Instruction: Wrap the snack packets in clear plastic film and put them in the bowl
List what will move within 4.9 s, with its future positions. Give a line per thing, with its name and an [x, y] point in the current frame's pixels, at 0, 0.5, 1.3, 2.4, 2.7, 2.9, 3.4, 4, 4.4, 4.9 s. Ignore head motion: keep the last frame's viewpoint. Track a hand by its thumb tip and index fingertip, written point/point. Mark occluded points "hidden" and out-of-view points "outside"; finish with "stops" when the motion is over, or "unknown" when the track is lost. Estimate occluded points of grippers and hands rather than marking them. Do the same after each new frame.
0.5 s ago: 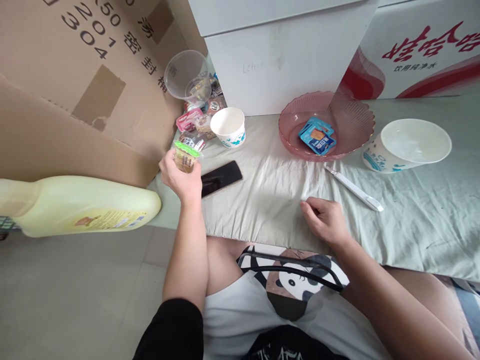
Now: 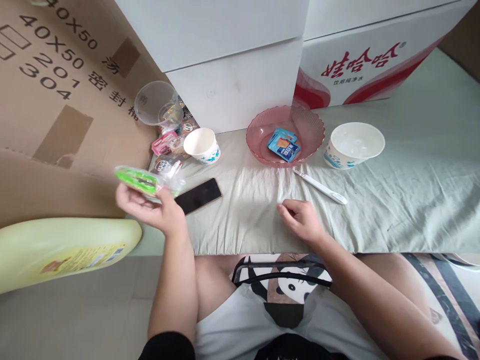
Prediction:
green-edged cracker packets: [143, 182] [242, 186] [273, 187] [268, 181] [265, 180] [244, 173] [263, 180] [276, 195] [284, 200] [287, 200]
clear plastic film: [154, 180] [243, 186] [275, 192] [268, 183] [267, 183] [248, 177] [271, 188] [274, 195] [273, 200] [286, 199]
white utility knife: [322, 187] [307, 189] [299, 204] [286, 188] [285, 196] [286, 201] [308, 185] [317, 191] stops
left hand: [160, 188]/[129, 176] [220, 173]/[243, 172] [281, 199]/[264, 177] [273, 194]/[261, 179] [272, 194]/[260, 181] [251, 182]/[231, 171] [267, 194]/[253, 175] [250, 187]/[242, 176] [236, 188]/[233, 176] [262, 201]/[262, 206]
right hand: [281, 205]/[296, 217] [308, 191]/[310, 187] [284, 205]/[291, 211] [288, 199]/[286, 192] [285, 200]/[281, 194] [288, 202]/[282, 198] [314, 190]/[308, 183] [305, 199]/[299, 201] [326, 195]/[318, 188] [332, 194]/[327, 191]

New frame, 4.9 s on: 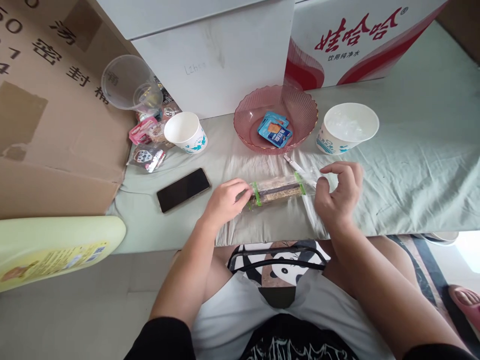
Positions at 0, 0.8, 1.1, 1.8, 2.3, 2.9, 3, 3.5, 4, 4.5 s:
green-edged cracker packets: [277, 189] [273, 206] [289, 192] [296, 188] [306, 119] [286, 120] stops
clear plastic film: [276, 188] [246, 204] [223, 188] [229, 188] [253, 198] [233, 205] [231, 210] [254, 229] [262, 203] [268, 181]
left hand: [251, 191]/[252, 196] [227, 164]/[244, 179] [167, 161]/[192, 166] [179, 163]/[185, 176] [223, 170]/[218, 177] [217, 182]/[217, 190] [219, 187]/[219, 198] [234, 179]/[234, 191] [234, 168]/[238, 172] [209, 153]/[239, 163]
right hand: [324, 181]/[319, 178] [286, 187]/[265, 189] [303, 181]/[278, 183] [296, 197]/[285, 178] [302, 123]/[313, 97] [272, 193]/[273, 166] [268, 211]/[268, 174] [293, 187]/[276, 174] [319, 165]/[304, 163] [300, 173]/[302, 177]

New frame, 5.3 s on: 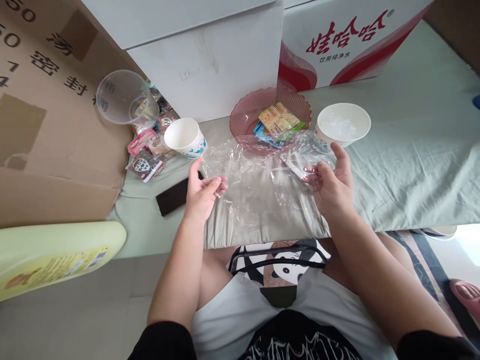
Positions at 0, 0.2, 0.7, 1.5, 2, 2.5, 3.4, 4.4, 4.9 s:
clear plastic film: [261, 182] [261, 182] [262, 180] [260, 193] [265, 199] [257, 238] [262, 198] [262, 203] [263, 195]
left hand: [221, 177]/[203, 159] [215, 177]/[199, 158] [213, 180]/[211, 176] [203, 172]/[205, 186] [214, 189]/[214, 181] [241, 195]/[247, 186] [245, 184]/[231, 163] [239, 177]/[235, 185] [255, 191]/[252, 188]
right hand: [314, 161]/[328, 146] [319, 161]/[322, 152] [310, 171]/[311, 164] [318, 171]/[320, 171] [364, 156]/[327, 153] [269, 230]/[267, 226] [281, 186]/[292, 161] [292, 186]/[285, 176] [272, 197]/[275, 198]

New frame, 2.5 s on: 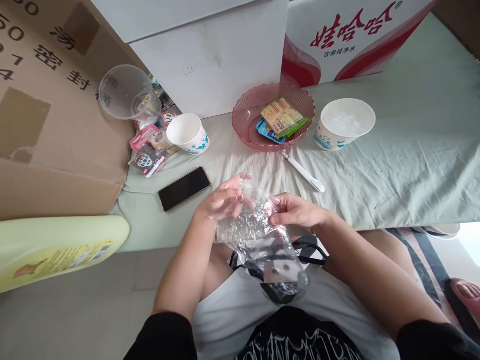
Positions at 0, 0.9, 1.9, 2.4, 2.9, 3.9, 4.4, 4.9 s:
clear plastic film: [259, 232] [263, 193] [263, 198] [264, 190] [266, 194] [272, 184] [273, 174] [310, 118]
left hand: [243, 190]/[248, 181] [247, 179]/[233, 159] [240, 172]/[237, 180] [256, 186]/[253, 184] [236, 178]/[241, 189] [271, 181]/[271, 185] [270, 182]/[261, 179] [308, 133]/[299, 138]
right hand: [271, 224]/[269, 220] [282, 182]/[294, 156] [294, 181]/[287, 171] [274, 192]/[277, 193] [295, 181]/[289, 188] [282, 183]/[286, 180] [294, 169]/[301, 170] [357, 137]/[361, 143]

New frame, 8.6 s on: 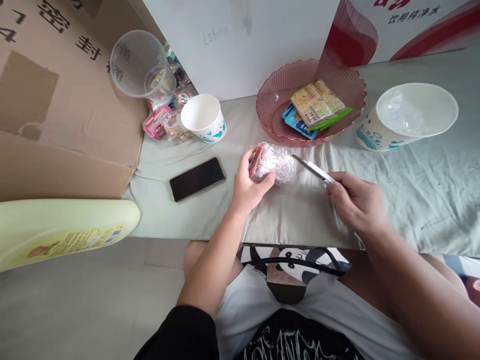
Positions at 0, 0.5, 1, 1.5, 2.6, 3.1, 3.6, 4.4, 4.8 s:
white utility knife: [319, 173] [311, 180] [345, 169] [359, 179] stops
red snack packet: [270, 164] [266, 162] [274, 175] [288, 185] [281, 185] [282, 188] [285, 192] [270, 190] [264, 192]
red and brown snack packet: hidden hidden hidden hidden [300, 191] [302, 194] [299, 204] [296, 189] [285, 191]
clear plastic film: [275, 164] [268, 161] [274, 175] [275, 183] [294, 186] [290, 190] [272, 196] [272, 196] [275, 215]
left hand: [278, 173]/[259, 148] [265, 164]/[248, 145] [281, 177]/[260, 155] [262, 167]/[260, 172] [247, 170]/[246, 158] [250, 174]/[250, 178] [248, 226]/[243, 233] [249, 183]/[254, 183] [246, 159]/[245, 162]
right hand: [328, 183]/[321, 186] [320, 186]/[310, 184] [343, 174]/[342, 165] [313, 192]/[302, 173] [356, 171]/[353, 162] [344, 178]/[340, 181] [331, 222]/[325, 224] [310, 194]/[310, 190] [285, 205]/[283, 189]

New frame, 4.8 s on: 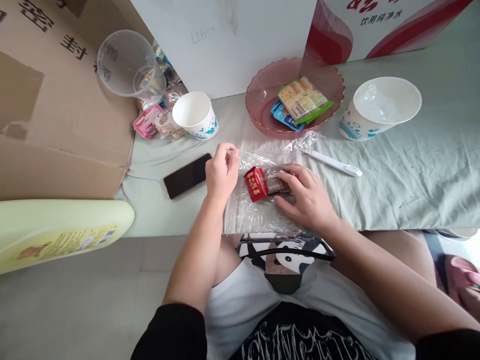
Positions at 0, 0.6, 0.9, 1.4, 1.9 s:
red snack packet: [257, 183] [257, 182] [255, 171] [276, 177] [274, 178]
red and brown snack packet: [276, 180] [279, 179] [278, 179] [291, 179] [262, 183]
clear plastic film: [266, 200] [271, 191] stops
left hand: [238, 152]/[237, 155] [256, 199]/[258, 171] [263, 190]/[253, 157] [268, 191]/[265, 189] [263, 193]/[269, 165]
right hand: [277, 195]/[274, 179] [280, 191]/[274, 176] [280, 191]/[274, 176] [281, 191]/[279, 165] [281, 186]/[274, 168]

